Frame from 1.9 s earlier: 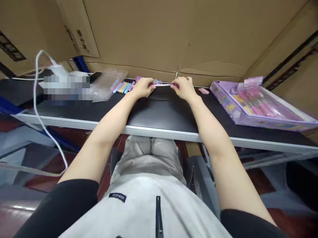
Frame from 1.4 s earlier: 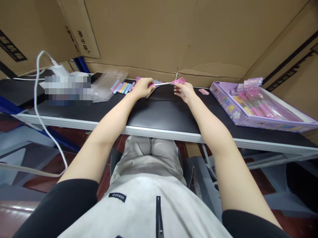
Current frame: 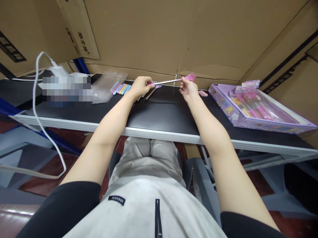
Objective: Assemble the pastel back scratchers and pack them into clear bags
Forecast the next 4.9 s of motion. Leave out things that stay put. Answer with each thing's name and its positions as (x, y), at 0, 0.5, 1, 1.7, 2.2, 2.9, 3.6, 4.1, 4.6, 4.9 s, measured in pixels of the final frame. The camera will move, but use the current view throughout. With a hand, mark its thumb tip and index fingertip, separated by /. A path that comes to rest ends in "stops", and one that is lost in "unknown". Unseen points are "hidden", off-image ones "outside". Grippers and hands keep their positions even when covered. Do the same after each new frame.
left hand: (152, 86)/(153, 86) (142, 84)/(142, 84) (140, 86)/(139, 86) (154, 85)/(155, 86) (155, 82)/(154, 84) (139, 80)/(140, 81) (155, 85)/(156, 88) (146, 81)/(147, 82) (140, 80)/(141, 81) (150, 83)/(151, 86)
right hand: (176, 74)/(181, 80) (200, 70)/(201, 80) (201, 70)/(204, 81) (174, 73)/(178, 82) (175, 74)/(178, 79) (197, 76)/(201, 82) (172, 76)/(177, 84) (188, 75)/(189, 79) unknown

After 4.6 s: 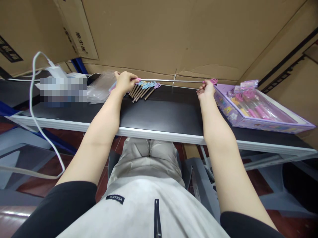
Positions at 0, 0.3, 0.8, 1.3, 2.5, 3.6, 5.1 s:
pink telescopic back scratcher: (172, 81) (169, 82) (169, 85) (161, 94) (181, 96) stops
left hand: (139, 80)/(140, 81) (148, 83)/(150, 85) (159, 89)/(158, 93) (162, 96)/(160, 99) (160, 98)/(160, 100) (160, 96)/(159, 99) (137, 87)/(127, 83)

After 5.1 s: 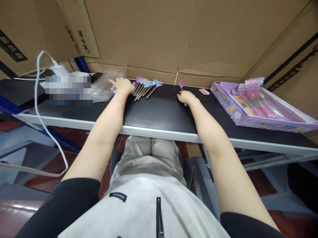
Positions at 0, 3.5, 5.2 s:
clear plastic bag: (118, 81) (133, 92) hidden
right hand: (178, 95)/(180, 95) (177, 95)/(180, 95) (169, 87)/(169, 84)

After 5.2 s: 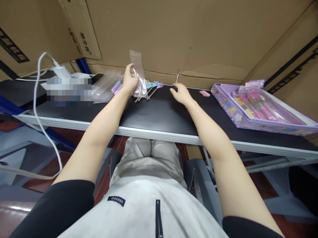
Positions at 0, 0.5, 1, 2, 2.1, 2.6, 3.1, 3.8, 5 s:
pink telescopic back scratcher: (182, 87) (182, 87) (182, 87) (182, 87) (182, 87) (182, 87) (182, 87) (182, 87) (184, 96)
clear plastic bag: hidden (157, 79) (143, 79) (147, 83) (148, 84) (143, 84) (141, 87) (144, 88) (145, 87)
right hand: (169, 89)/(169, 85) (161, 92)/(162, 87) (167, 95)/(166, 91) (165, 96)/(167, 94) (166, 96)/(167, 94) (163, 97)/(166, 95) (160, 94)/(168, 96) (163, 87)/(173, 97) (182, 99)/(186, 99)

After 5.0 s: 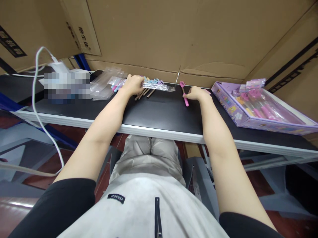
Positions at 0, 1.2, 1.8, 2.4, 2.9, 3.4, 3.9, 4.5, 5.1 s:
pink telescopic back scratcher: (184, 94) (185, 87) (181, 88) (165, 88) (161, 88) (152, 87) (149, 86) stops
right hand: (182, 97)/(187, 97) (193, 89)/(195, 88) (187, 89)/(192, 89) (175, 91)/(179, 89) (174, 91)/(176, 89) (170, 92)/(173, 89) (167, 91)/(171, 89) (166, 94)/(172, 91) (166, 92)/(173, 93)

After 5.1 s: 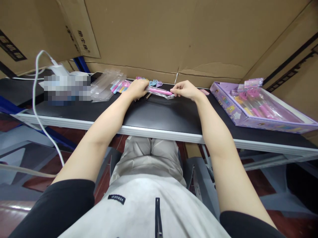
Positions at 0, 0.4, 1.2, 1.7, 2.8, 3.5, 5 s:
pink telescopic back scratcher: (148, 89) (154, 92) (178, 90) (180, 96) (175, 95) hidden (156, 98)
clear plastic bag: (144, 89) (153, 92) (178, 90) (181, 94) (175, 95) hidden (158, 98)
left hand: (144, 90)/(147, 90) (150, 92)/(154, 92) (148, 90)/(152, 80) (148, 90)/(152, 82) (151, 96)/(155, 92) (155, 94)/(156, 94) (153, 101)/(152, 100)
right hand: (165, 93)/(171, 93) (162, 90)/(168, 92) (176, 92)/(177, 85) (181, 100)/(177, 96) (179, 100)/(174, 95) unknown

